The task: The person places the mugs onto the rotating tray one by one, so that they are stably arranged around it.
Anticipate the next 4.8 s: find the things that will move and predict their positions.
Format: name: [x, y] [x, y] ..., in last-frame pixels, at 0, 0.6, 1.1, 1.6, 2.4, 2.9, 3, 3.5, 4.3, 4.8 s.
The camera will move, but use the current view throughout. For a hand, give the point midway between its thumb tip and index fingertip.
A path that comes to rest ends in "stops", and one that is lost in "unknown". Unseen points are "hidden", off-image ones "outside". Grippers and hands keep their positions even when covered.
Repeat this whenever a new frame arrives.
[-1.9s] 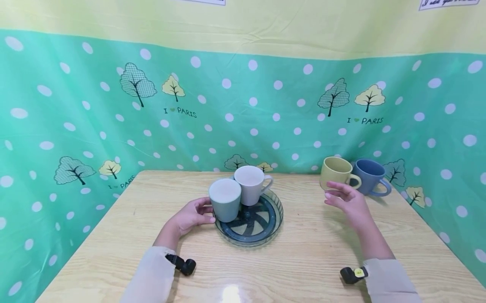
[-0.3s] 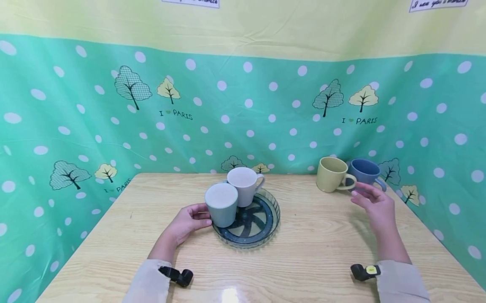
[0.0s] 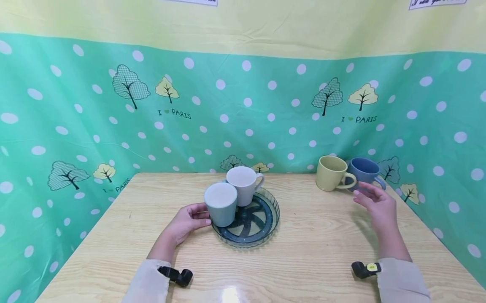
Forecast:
right hand: [358, 188] [358, 185] [358, 182] [356, 181] [349, 183] [348, 182] [348, 182] [347, 183] [346, 182] [343, 183]

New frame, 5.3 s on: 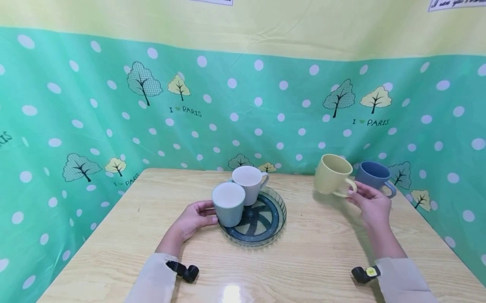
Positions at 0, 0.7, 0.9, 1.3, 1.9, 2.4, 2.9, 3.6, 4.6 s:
yellow mug: [333, 174] [329, 174] [326, 174] [323, 174] [317, 175] [314, 175] [308, 176] [300, 179] [286, 186]
right hand: [350, 186] [347, 187] [345, 187] [342, 188] [336, 188] [333, 189] [330, 190] [321, 192] [305, 198]

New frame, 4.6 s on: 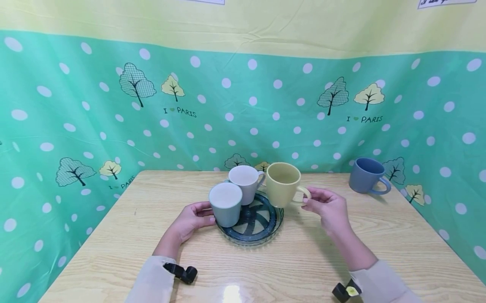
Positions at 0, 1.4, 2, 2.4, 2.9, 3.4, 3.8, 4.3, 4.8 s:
yellow mug: [283, 184] [271, 194] [268, 192] [265, 191] [264, 190] [262, 189] stops
pale teal mug: [226, 204] [227, 207] [228, 209] [230, 212] [231, 213] [233, 214] [234, 215] stops
white mug: [244, 183] [240, 182] [238, 181] [234, 181] [233, 181] [231, 183] stops
left hand: [212, 213] [211, 213] [211, 214] [212, 212] [210, 210] [208, 206] [211, 203] stops
right hand: [302, 196] [289, 206] [285, 205] [283, 203] [282, 199] [282, 196] [281, 193] [290, 189] [299, 191]

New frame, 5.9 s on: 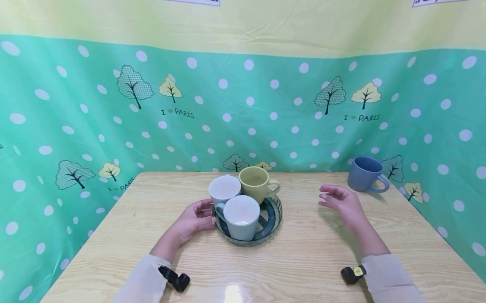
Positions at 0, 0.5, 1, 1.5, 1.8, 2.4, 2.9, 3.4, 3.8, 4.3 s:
yellow mug: [254, 183] [252, 182] [249, 181] [249, 181] [249, 181] [249, 181] [249, 181] [246, 180] stops
pale teal mug: [241, 217] [245, 218] [249, 217] [249, 217] [249, 217] [249, 217] [249, 217] [253, 217] [258, 216] [258, 216]
white mug: [224, 190] [223, 193] [223, 197] [223, 197] [223, 197] [223, 197] [223, 197] [223, 202] [225, 207] [225, 207]
right hand: [321, 193] [335, 191] [345, 189] [357, 189] [363, 192] [382, 190] [389, 189] [394, 190] [394, 190] [388, 187]

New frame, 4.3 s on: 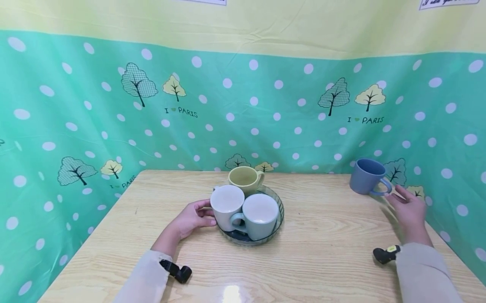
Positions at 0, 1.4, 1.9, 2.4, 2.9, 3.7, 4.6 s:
dark blue mug: [368, 177] [370, 176] [365, 176] [358, 175] [355, 174] [350, 174] [339, 174]
right hand: [391, 190] [380, 187] [378, 188] [373, 188] [370, 187] [367, 188] [358, 188]

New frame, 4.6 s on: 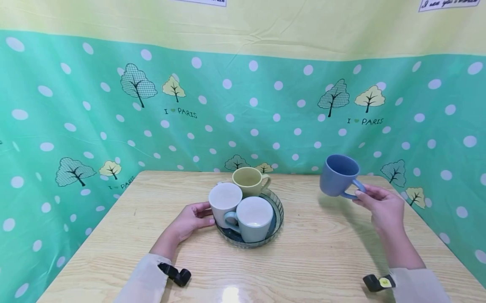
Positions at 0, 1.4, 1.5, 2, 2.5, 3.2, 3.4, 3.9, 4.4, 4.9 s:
dark blue mug: [339, 175] [325, 178] [323, 178] [318, 179] [310, 179] [300, 182] [297, 184] [290, 186] [283, 190] [277, 193]
right hand: [358, 189] [344, 191] [343, 191] [338, 191] [330, 191] [320, 194] [317, 196] [310, 199] [302, 203] [295, 207]

